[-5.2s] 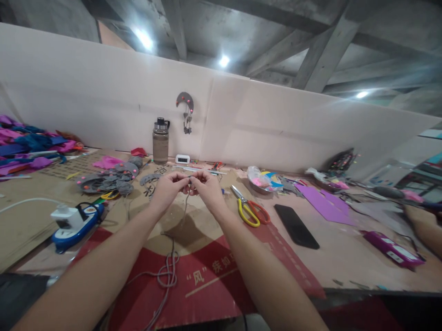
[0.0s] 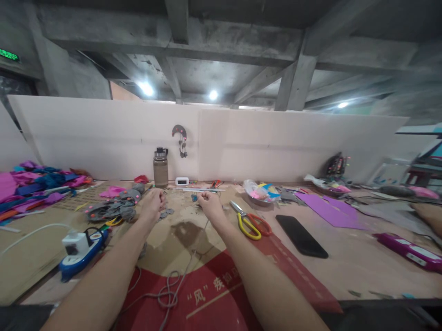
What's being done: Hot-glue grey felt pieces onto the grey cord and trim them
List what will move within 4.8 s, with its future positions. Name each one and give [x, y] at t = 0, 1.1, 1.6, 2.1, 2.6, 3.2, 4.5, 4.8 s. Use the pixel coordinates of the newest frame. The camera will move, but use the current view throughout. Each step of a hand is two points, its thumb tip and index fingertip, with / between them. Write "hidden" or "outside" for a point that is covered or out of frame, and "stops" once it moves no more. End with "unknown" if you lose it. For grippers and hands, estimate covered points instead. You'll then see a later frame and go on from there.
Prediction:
blue hot glue gun: [220, 208] [220, 208] [220, 208] [220, 208] [220, 208] [220, 208] hidden [216, 188]
grey cord: [170, 291] [169, 293] [169, 294] [169, 293] [169, 293] [170, 293] [163, 285] [163, 287]
small blue-grey felt piece: [195, 198] [191, 200] [188, 202] [190, 202] [186, 200] [180, 193] [171, 190] [176, 192]
right hand: [198, 196]/[198, 200] [196, 198]/[196, 201] [194, 196]/[192, 203] [193, 200]/[194, 203] [190, 201]/[191, 204] [188, 202]/[186, 209] unknown

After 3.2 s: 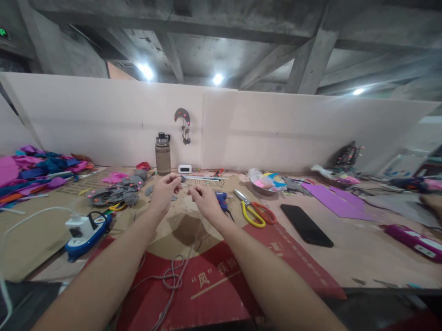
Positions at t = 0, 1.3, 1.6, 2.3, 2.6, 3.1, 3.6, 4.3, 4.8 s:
blue hot glue gun: [221, 198] hidden [220, 175] [204, 156] [219, 170] [195, 132] [220, 165] [210, 178] [204, 183]
grey cord: [174, 275] [167, 268] [167, 269] [168, 273] [166, 274] [169, 271] [171, 269] [166, 276] [167, 276]
small blue-grey felt piece: [182, 179] [173, 176] [178, 178] [173, 178] [175, 179] [174, 179] [172, 179] [177, 177] [181, 178]
left hand: [182, 178]/[181, 178] [175, 175]/[174, 175] [179, 177]/[177, 178] [173, 177]/[171, 179] [175, 177]/[173, 181] unknown

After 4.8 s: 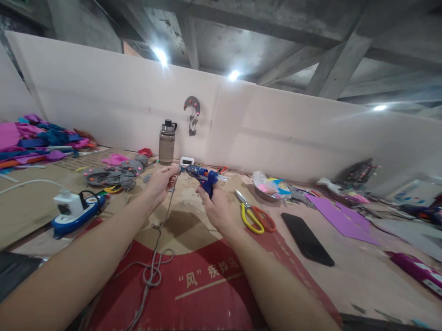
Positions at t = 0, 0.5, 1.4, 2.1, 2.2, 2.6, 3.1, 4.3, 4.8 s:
blue hot glue gun: [206, 177] [205, 178] [205, 178] [205, 178] [205, 179] [206, 178] [217, 188] [229, 196] [229, 196]
small blue-grey felt piece: [182, 168] [183, 169] [183, 170] [183, 170] [183, 170] [179, 167] [190, 179] [198, 179] [198, 180]
left hand: [181, 167]/[180, 170] [182, 168]/[180, 171] [183, 170]/[181, 174] [183, 169]/[181, 173] [184, 170]/[181, 175] [179, 166]/[177, 170] [191, 179]/[190, 180] [197, 179]/[195, 179] [197, 180]/[195, 180]
right hand: [201, 187]/[201, 183] [202, 187]/[201, 183] [201, 189]/[201, 184] [200, 189]/[200, 185] [200, 189]/[200, 184] [201, 188]/[201, 185] [214, 191]/[221, 197] [203, 181]/[202, 187] [203, 180]/[202, 188]

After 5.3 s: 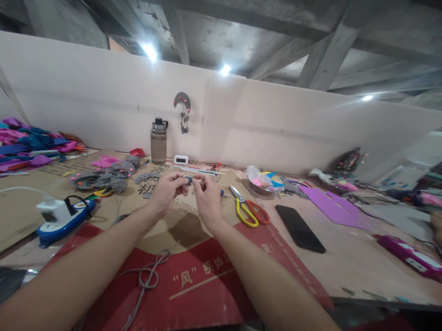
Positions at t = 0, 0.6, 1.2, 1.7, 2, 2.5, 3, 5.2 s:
blue hot glue gun: [222, 192] [222, 192] [222, 192] [222, 192] [222, 192] [222, 192] [222, 192] [218, 170]
small blue-grey felt piece: [189, 180] [193, 185] [189, 190] [188, 192] [188, 188] [191, 191] [184, 183] [172, 167]
left hand: [190, 180]/[187, 180] [193, 185]/[196, 181] [191, 190]/[192, 192] [190, 193]/[190, 195] [189, 188]/[187, 192] [192, 189]/[191, 194] [184, 182]/[184, 184] [171, 166]/[171, 167]
right hand: [194, 179]/[193, 180] [197, 183]/[195, 187] [193, 188]/[192, 192] [193, 188]/[192, 195] [193, 187]/[191, 192] [195, 188]/[195, 193] [193, 187]/[192, 184] [211, 184]/[211, 175]

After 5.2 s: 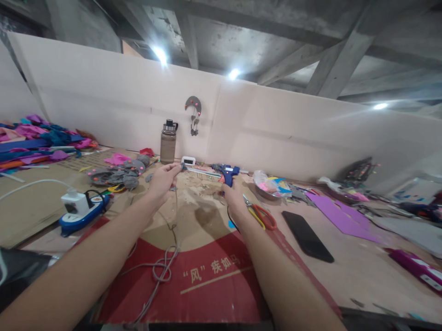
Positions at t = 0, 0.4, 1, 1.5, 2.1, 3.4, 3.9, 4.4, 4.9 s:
blue hot glue gun: [227, 172] [209, 171] [206, 173] [206, 174] [207, 174] [204, 190] stops
small blue-grey felt piece: [184, 166] [183, 167] [184, 167] [184, 168] [185, 167] [198, 175] [202, 179] stops
left hand: [183, 165]/[182, 167] [183, 166]/[181, 169] [184, 166]/[182, 169] [184, 166]/[183, 169] [185, 167]/[184, 169] [195, 175]/[196, 174] [200, 179]/[201, 179] [201, 179]/[201, 181] [202, 181]/[203, 185]
right hand: [220, 185]/[220, 177] [206, 185]/[204, 180] [203, 187]/[203, 179] [204, 187]/[202, 180] [204, 187]/[203, 180] [203, 180]/[208, 178] [207, 179]/[206, 181] stops

